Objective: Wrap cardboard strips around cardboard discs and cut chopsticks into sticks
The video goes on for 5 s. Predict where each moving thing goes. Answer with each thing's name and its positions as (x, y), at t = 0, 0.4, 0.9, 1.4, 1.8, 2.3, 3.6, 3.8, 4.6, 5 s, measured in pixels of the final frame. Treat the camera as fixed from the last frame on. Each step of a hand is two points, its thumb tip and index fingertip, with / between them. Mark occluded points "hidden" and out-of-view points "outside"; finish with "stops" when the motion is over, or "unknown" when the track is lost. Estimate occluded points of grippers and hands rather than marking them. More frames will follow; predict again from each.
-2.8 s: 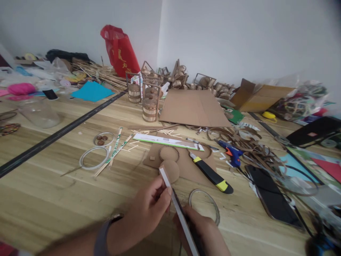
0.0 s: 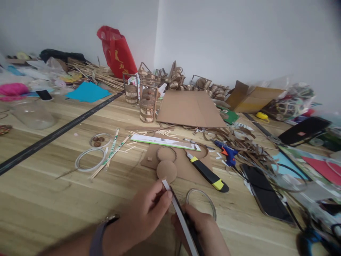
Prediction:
black scissors: (189, 225) (186, 223) (188, 223) (188, 220) (188, 222) (188, 219) (185, 214) (185, 214) (194, 213) (193, 213)
long cardboard strip: (181, 219) (180, 219) (183, 221) (183, 222) (183, 223) (185, 227) (179, 230) (180, 231) (147, 233) (147, 234)
thin cardboard sliver: hidden hidden hidden hidden hidden (180, 253) outside outside (175, 234) (176, 234)
left hand: (170, 190)/(167, 203) (165, 183)/(159, 198) (168, 186)/(162, 202) (170, 189)/(165, 204) (169, 187)/(166, 201) (174, 194)/(168, 208) (174, 184)/(169, 194) (177, 188)/(169, 197) (174, 187)/(174, 198) (176, 194)/(174, 207)
right hand: (179, 221)/(175, 227) (176, 219)/(172, 220) (178, 216)/(175, 221) (176, 216)/(174, 218) (176, 213)/(173, 218) (178, 215)/(175, 217) (177, 205)/(174, 213) (176, 205)/(174, 211) (178, 211)/(182, 209) (176, 214)/(182, 214)

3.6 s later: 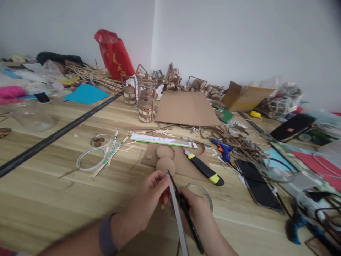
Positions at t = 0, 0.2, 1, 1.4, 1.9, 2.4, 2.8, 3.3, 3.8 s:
black scissors: (184, 206) (184, 206) (192, 204) (191, 204) (191, 205) (191, 205) (197, 194) (207, 194) (239, 208)
long cardboard strip: (178, 218) (179, 220) (149, 223) (149, 224) (145, 228) (142, 225) (138, 231) (155, 253) (147, 239)
thin cardboard sliver: (178, 247) (177, 245) (175, 224) (176, 224) (182, 225) (184, 228) (185, 222) (193, 222) (185, 220)
left hand: (173, 178)/(168, 188) (176, 181)/(169, 190) (173, 181)/(173, 191) (175, 187)/(173, 199) (175, 187)/(175, 200) (175, 187)/(175, 200) (183, 200)/(181, 212) (204, 227)/(197, 248) (189, 201)/(186, 216)
right hand: (176, 198)/(173, 206) (175, 198)/(173, 204) (177, 203)/(181, 202) (175, 205)/(181, 206) (175, 205)/(185, 210) (172, 208)/(187, 212) (185, 189)/(185, 196) (190, 182)/(194, 190) (239, 209)/(237, 199)

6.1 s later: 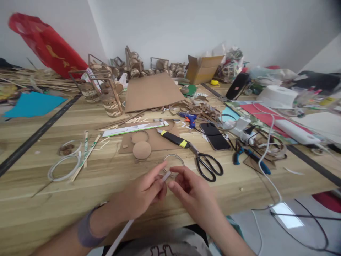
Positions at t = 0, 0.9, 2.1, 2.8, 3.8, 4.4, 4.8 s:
long cardboard strip: (127, 227) (198, 145) (201, 160) (186, 149) (183, 153) (183, 153) (186, 153)
left hand: (167, 176)/(168, 163) (155, 197)/(163, 209) (141, 154)/(140, 162) (150, 161)/(148, 167) (150, 161)/(147, 167) (150, 164)/(147, 167) (149, 166)/(147, 168)
right hand: (166, 181)/(167, 177) (204, 104)/(204, 112) (149, 163)/(141, 156) (154, 159)/(146, 160) (154, 162)/(148, 160) (153, 161)/(146, 161) (153, 164)/(145, 162)

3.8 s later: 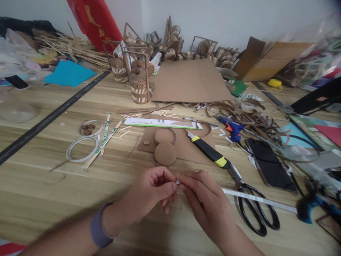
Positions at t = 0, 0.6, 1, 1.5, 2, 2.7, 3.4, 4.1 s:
long cardboard strip: (242, 196) (243, 197) (248, 199) (257, 214) (233, 203) (234, 200) (233, 202) (220, 177)
white tape backing strip: hidden hidden hidden hidden (233, 203) (234, 200) (233, 202) (220, 177)
left hand: (180, 184)/(173, 187) (179, 187)/(172, 187) (177, 188)/(171, 187) (171, 184)/(167, 184) (174, 191)/(168, 192) (174, 196)/(169, 197) (174, 194)/(170, 197) (181, 205)/(185, 189)
right hand: (185, 184)/(176, 179) (184, 185)/(174, 181) (183, 187)/(172, 180) (183, 187)/(177, 185) (184, 189)/(175, 193) (186, 190)/(176, 198) (182, 192)/(177, 200) (199, 180)/(204, 184)

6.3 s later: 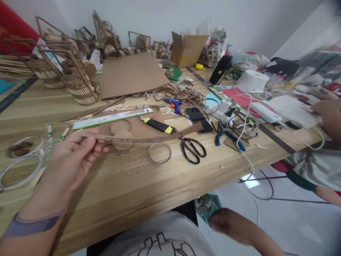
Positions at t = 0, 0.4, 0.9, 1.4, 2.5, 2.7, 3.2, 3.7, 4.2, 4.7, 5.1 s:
long cardboard strip: (147, 140) (167, 155) (146, 176) (195, 165) (177, 144) (177, 145) (170, 145) (171, 146) stops
cardboard disc: (123, 140) (123, 140) (123, 140) (130, 141) (114, 151) (121, 156) (127, 161) (128, 162) (128, 161) (129, 161) (132, 161)
left hand: (100, 139)/(99, 134) (117, 162)/(118, 159) (119, 180)/(122, 170) (119, 145)/(122, 139) (114, 150)/(113, 147) (120, 157)/(123, 154) (126, 161)/(131, 159) (128, 162)/(133, 160) stops
right hand: (215, 222)/(217, 227) (164, 176)/(159, 162) (148, 177)/(150, 180) (160, 168)/(159, 173) (151, 158)/(152, 163) (149, 156)/(152, 163) (149, 156)/(152, 164) (149, 156)/(152, 164) (150, 156)/(152, 164) (151, 157)/(152, 164) (142, 160)/(146, 159)

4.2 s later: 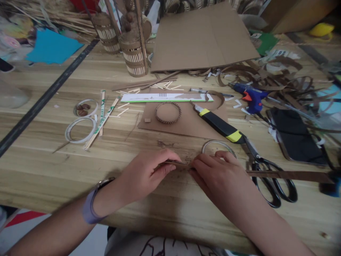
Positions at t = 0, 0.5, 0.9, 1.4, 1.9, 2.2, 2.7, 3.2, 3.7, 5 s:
long cardboard strip: (251, 174) (253, 175) (261, 179) (249, 178) (250, 178) (254, 185) (256, 189) (200, 183) (202, 190) (197, 190)
cardboard disc: (174, 165) (174, 165) (178, 167) (176, 165) (176, 165) (178, 164) (178, 163) (190, 150) (189, 155) (186, 156)
left hand: (173, 164)/(182, 165) (173, 164)/(182, 166) (173, 166)/(183, 167) (167, 169)/(171, 152) (162, 166)/(161, 166) (163, 166)/(161, 165) (164, 163)/(162, 166) (171, 159)/(174, 161) (175, 159)/(174, 172) (173, 160)/(167, 159)
right hand: (197, 164)/(197, 174) (198, 165)/(197, 174) (189, 167)/(192, 166) (190, 162)/(187, 169) (191, 164)/(189, 168) (191, 164)/(190, 169) (193, 163)/(191, 171) (199, 157)/(195, 161) (198, 161)/(200, 172) (196, 163)/(199, 174)

